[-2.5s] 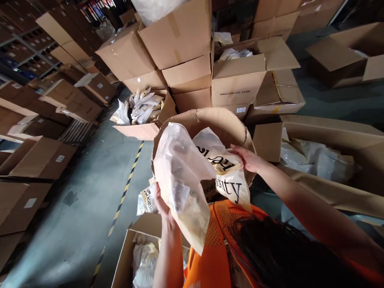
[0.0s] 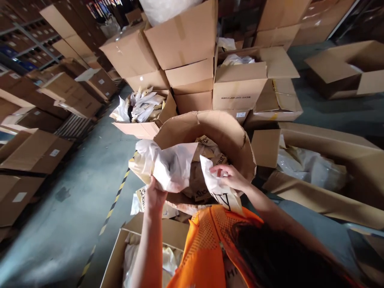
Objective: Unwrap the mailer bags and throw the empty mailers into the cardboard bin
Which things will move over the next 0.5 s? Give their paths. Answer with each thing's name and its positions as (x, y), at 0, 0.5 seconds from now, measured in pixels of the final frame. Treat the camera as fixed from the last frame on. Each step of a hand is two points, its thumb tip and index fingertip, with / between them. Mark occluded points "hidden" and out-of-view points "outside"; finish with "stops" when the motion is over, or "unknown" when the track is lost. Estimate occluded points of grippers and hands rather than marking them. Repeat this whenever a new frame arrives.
white and yellow printed mailer: (163, 165) (180, 172)
white mailer with black lettering: (220, 189) (228, 205)
left hand: (153, 175)/(158, 169) (176, 180)/(181, 174)

